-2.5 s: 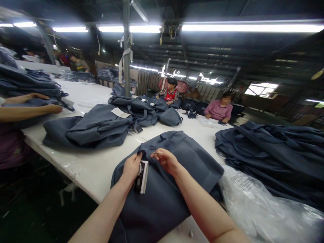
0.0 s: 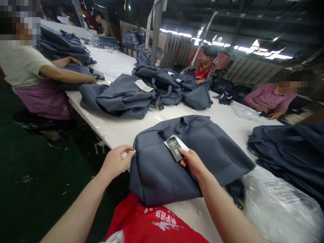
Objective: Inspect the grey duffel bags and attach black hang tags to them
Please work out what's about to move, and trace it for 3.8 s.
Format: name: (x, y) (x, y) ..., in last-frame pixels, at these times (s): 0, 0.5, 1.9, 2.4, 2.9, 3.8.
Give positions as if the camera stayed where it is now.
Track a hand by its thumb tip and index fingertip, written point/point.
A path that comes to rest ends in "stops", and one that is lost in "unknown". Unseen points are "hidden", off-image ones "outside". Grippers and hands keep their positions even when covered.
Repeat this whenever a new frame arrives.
grey duffel bag: (187, 161) (187, 161) (197, 160) (194, 154) (179, 160) (186, 157)
black and white hang tags: (176, 147) (174, 148) (186, 121) (174, 125) (171, 134) (168, 135)
small crumpled white cloth: (124, 155) hidden hidden hidden (139, 148) hidden
left hand: (134, 152)/(133, 151) (133, 158)/(132, 161) (200, 210)/(212, 193) (184, 183)/(195, 167) (148, 142)/(142, 131) (162, 152)/(156, 138)

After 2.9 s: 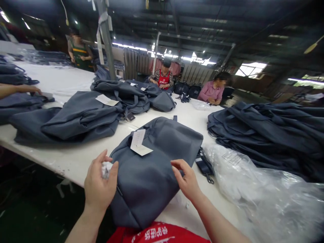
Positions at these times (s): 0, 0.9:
grey duffel bag: (152, 165) (160, 159)
left hand: (115, 160)/(107, 150) (136, 163)/(127, 151)
right hand: (174, 167)/(170, 163) (177, 175)/(184, 189)

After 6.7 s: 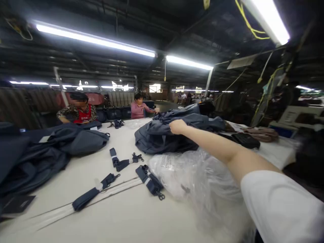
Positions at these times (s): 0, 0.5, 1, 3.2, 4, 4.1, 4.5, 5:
grey duffel bag: (170, 130) (155, 158) outside outside outside outside outside outside

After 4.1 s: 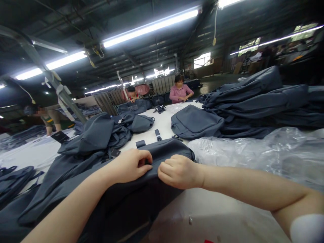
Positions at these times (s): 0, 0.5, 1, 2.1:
grey duffel bag: (114, 192) (114, 195) (117, 200) (116, 199)
left hand: (150, 165)/(150, 165) (150, 164)/(147, 166) (151, 168)/(146, 172) (45, 221)/(46, 212)
right hand: (161, 174)/(165, 175) (161, 175)/(165, 176) (162, 176)/(164, 176) (154, 166)/(156, 165)

